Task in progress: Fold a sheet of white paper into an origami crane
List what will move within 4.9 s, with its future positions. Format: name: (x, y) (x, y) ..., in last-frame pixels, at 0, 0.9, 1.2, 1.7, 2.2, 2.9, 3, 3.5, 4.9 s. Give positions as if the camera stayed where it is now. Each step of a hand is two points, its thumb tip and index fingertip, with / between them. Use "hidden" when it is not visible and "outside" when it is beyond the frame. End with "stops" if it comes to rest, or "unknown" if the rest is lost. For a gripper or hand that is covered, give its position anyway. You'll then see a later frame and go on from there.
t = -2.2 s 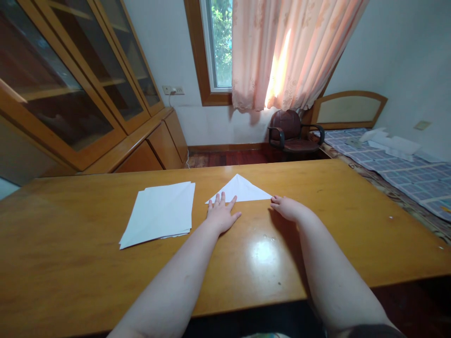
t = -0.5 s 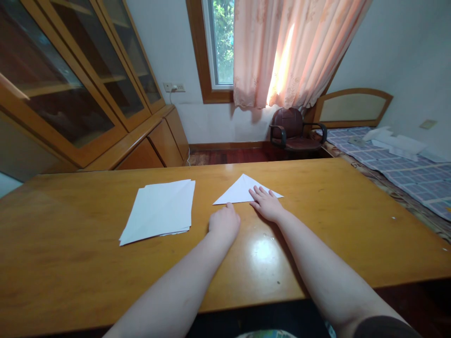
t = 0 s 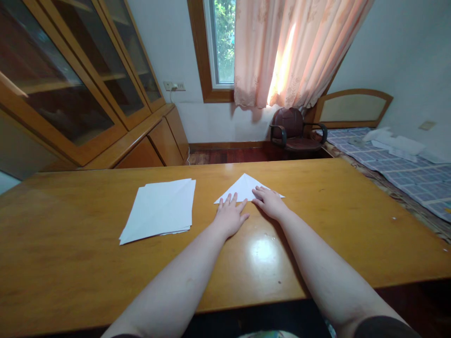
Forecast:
creased white square paper sheet: (245, 188) (245, 187) (247, 188) (248, 190) (248, 194) (249, 198) (249, 199) (249, 199) (251, 204)
left hand: (247, 214)/(243, 198) (231, 206)/(238, 201) (239, 206)/(239, 201) (222, 194)/(223, 187) (231, 204)/(231, 193) (232, 205)/(231, 193) (227, 200)/(226, 190) (243, 225)/(240, 194) (245, 215)/(244, 198)
right hand: (253, 200)/(252, 191) (268, 189)/(271, 173) (270, 197)/(262, 192) (273, 198)/(265, 195) (267, 195)/(264, 191) (262, 200)/(262, 190) (263, 200)/(263, 195) (263, 197)/(263, 195) (259, 197)/(264, 185)

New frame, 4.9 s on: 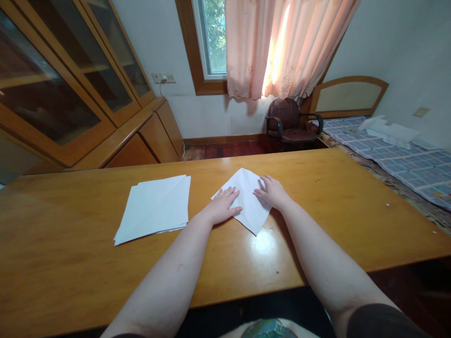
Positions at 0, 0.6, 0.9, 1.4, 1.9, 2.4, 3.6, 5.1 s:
creased white square paper sheet: (247, 198) (251, 195) (253, 177) (250, 175) (242, 184) (243, 187) (242, 195) (251, 189)
left hand: (242, 209)/(240, 192) (235, 202)/(228, 180) (229, 188)/(214, 174) (230, 188)/(227, 180) (219, 183)/(214, 177) (222, 184)/(217, 175) (217, 182)/(213, 168) (232, 187)/(228, 177)
right hand: (255, 191)/(260, 179) (266, 183)/(268, 179) (273, 172)/(279, 173) (271, 173)/(274, 170) (259, 185)/(258, 180) (269, 179)/(273, 173) (262, 184)/(259, 183) (273, 187)/(262, 185)

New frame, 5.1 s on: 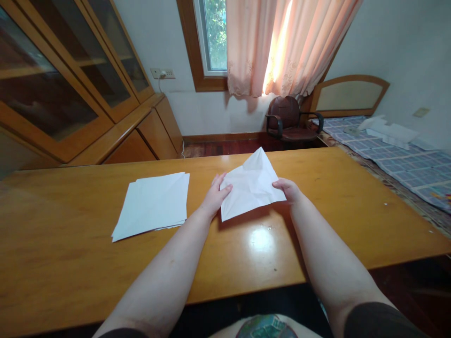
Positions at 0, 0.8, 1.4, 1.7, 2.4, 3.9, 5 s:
creased white square paper sheet: (251, 187) (259, 183) (240, 171) (239, 184) (242, 192) stops
left hand: (232, 185)/(228, 175) (244, 199)/(242, 186) (231, 186)/(230, 180) (223, 185)/(217, 179) (219, 195)/(218, 186) unknown
right hand: (273, 185)/(262, 183) (298, 170)/(275, 176) (270, 176)/(271, 177) (264, 185)/(269, 186) (263, 189)/(267, 189) (240, 208)/(239, 187) (240, 208)/(238, 189)

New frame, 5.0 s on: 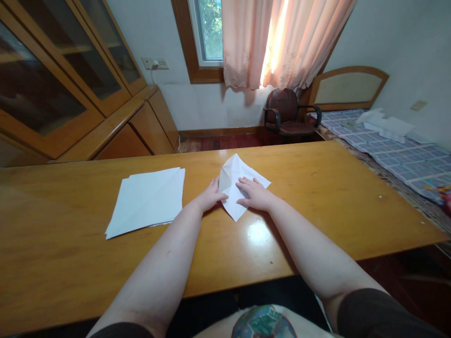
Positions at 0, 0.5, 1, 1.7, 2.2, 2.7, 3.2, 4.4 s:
creased white square paper sheet: (236, 185) (237, 185) (243, 184) (245, 183) (244, 181) (241, 178) (243, 179) (245, 181)
right hand: (237, 203)/(235, 184) (238, 203)/(236, 184) (241, 193)/(241, 179) (246, 189)/(240, 185) unknown

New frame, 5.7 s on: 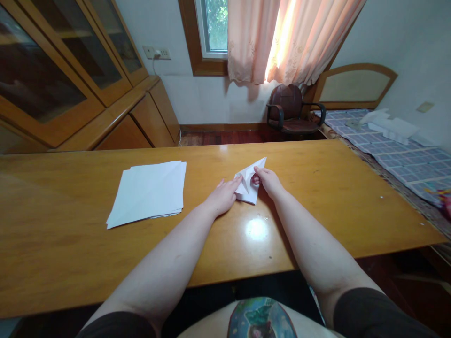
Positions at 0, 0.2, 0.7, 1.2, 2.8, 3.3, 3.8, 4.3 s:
creased white square paper sheet: (249, 182) (249, 182) (249, 180) (247, 180) (237, 184) (235, 187) stops
left hand: (232, 194)/(242, 176) (234, 195)/(242, 178) (245, 204)/(248, 189) (251, 214)/(252, 194) (238, 202)/(233, 171) (227, 183)/(227, 175) stops
right hand: (253, 166)/(253, 176) (250, 172)/(255, 177) (254, 172)/(258, 177) (251, 175)/(253, 178) (236, 209)/(225, 190) (237, 211)/(229, 199) (245, 181)/(240, 175) (245, 204)/(245, 173)

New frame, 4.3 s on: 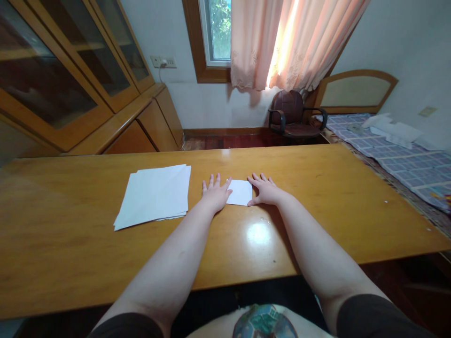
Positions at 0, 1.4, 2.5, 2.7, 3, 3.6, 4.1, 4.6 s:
left hand: (231, 189)/(229, 178) (222, 185)/(230, 180) (242, 200)/(237, 186) (243, 200)/(235, 183) (231, 193)/(230, 181) (227, 187)/(230, 180) (237, 199)/(236, 183) (237, 192)/(239, 186)
right hand: (248, 207)/(248, 177) (245, 197)/(244, 179) (244, 193)/(236, 184) (243, 196)/(237, 183) (243, 195)/(243, 178) (246, 198)/(240, 185) (245, 195)/(243, 186) (247, 187)/(244, 188)

